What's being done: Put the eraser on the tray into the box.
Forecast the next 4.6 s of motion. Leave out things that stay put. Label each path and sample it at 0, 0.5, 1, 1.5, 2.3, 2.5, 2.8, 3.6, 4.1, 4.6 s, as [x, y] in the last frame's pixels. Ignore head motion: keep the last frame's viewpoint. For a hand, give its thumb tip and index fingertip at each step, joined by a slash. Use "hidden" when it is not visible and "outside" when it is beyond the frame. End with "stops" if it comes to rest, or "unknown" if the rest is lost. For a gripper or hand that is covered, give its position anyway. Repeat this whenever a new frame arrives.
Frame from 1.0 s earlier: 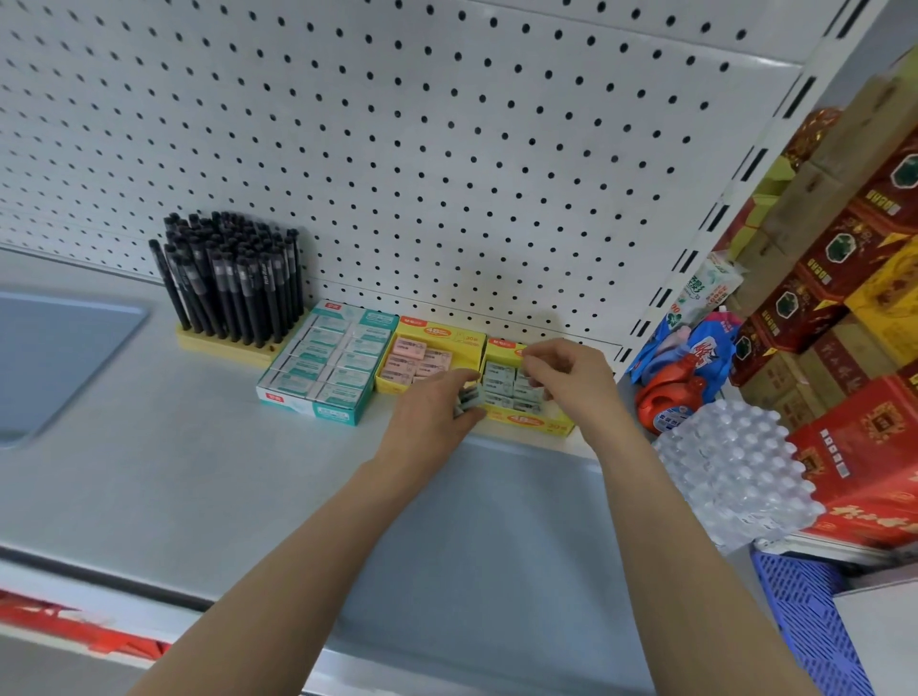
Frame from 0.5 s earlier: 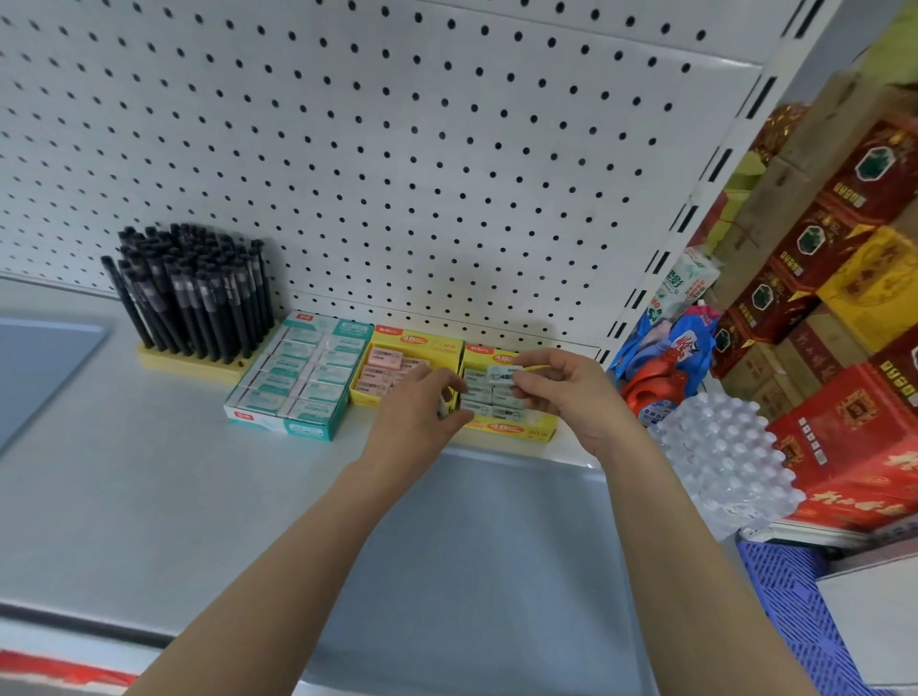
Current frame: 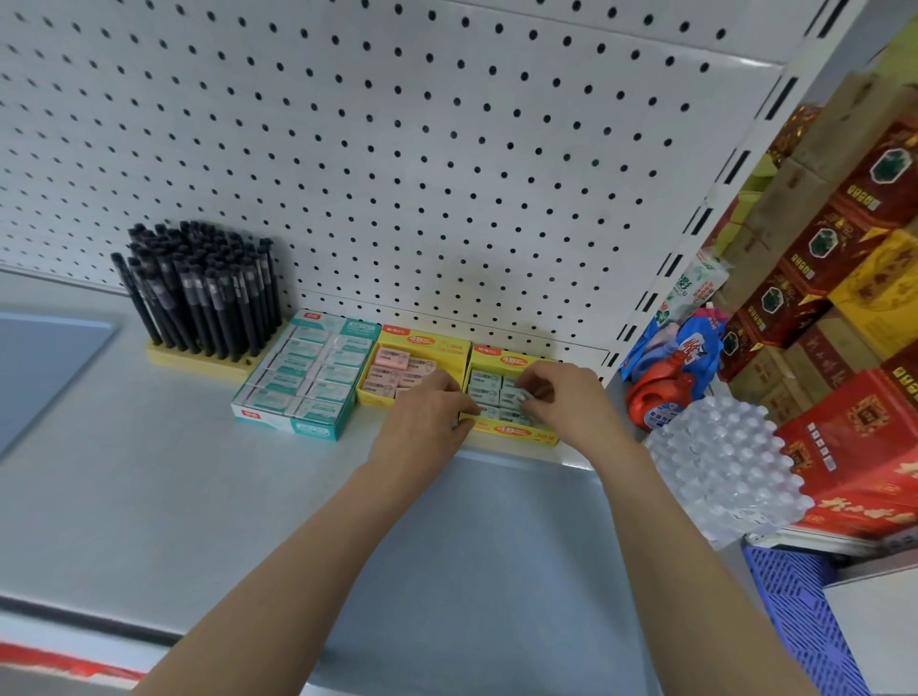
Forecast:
small pale green eraser: [522, 395] [520, 401] [514, 412] [514, 415] hidden hidden hidden [512, 411] stops
small pale green eraser: hidden hidden hidden hidden [463, 395] [471, 396] [466, 393] [515, 364] [497, 376] hidden
small pale green eraser: hidden hidden hidden hidden hidden hidden hidden [442, 398] [437, 380] [478, 374]
left hand: [473, 416]/[477, 402] [475, 409]/[479, 398] [475, 409]/[478, 398] [474, 408]/[477, 397] [485, 416]/[478, 371] [506, 419]/[476, 358] [504, 410]/[477, 348] [457, 405]/[457, 374] [439, 382]/[449, 363] [459, 362]/[466, 375]
right hand: [521, 406]/[513, 388] [528, 407]/[516, 396] [511, 422]/[514, 419] [528, 415]/[518, 414] [496, 380]/[493, 376] [488, 401]/[481, 387] [479, 397]/[480, 390] [517, 359]/[524, 350] [490, 371]/[490, 373] [487, 364]/[480, 355]

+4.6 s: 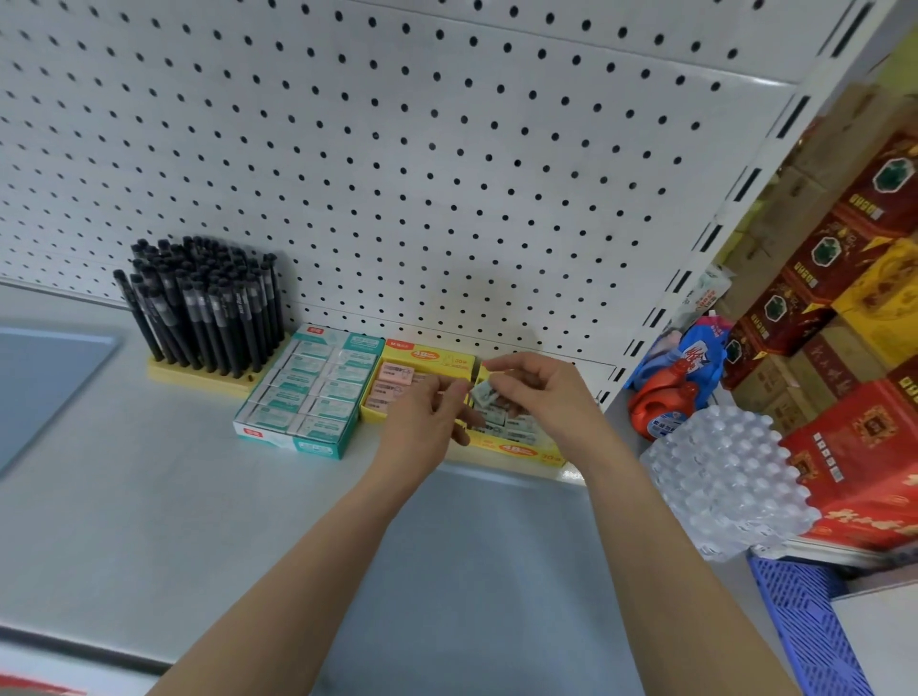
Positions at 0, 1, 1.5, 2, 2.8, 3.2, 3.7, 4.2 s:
small pale green eraser: [485, 392] [525, 405] [527, 402] [519, 415] stops
small pale green eraser: hidden [474, 411] [470, 412] [512, 395] [491, 413] stops
left hand: [465, 380]/[472, 392] [478, 427]/[492, 398] [464, 426]/[472, 395] [471, 409]/[471, 386] [467, 447]/[477, 436] [475, 447]/[478, 421] [476, 455]/[481, 420] [453, 438]/[457, 405]
right hand: [493, 381]/[486, 371] [534, 400]/[522, 387] [529, 403]/[518, 388] [527, 389]/[516, 379] [500, 424]/[488, 408] [540, 399]/[529, 390] [526, 403]/[526, 396] [567, 365]/[559, 350]

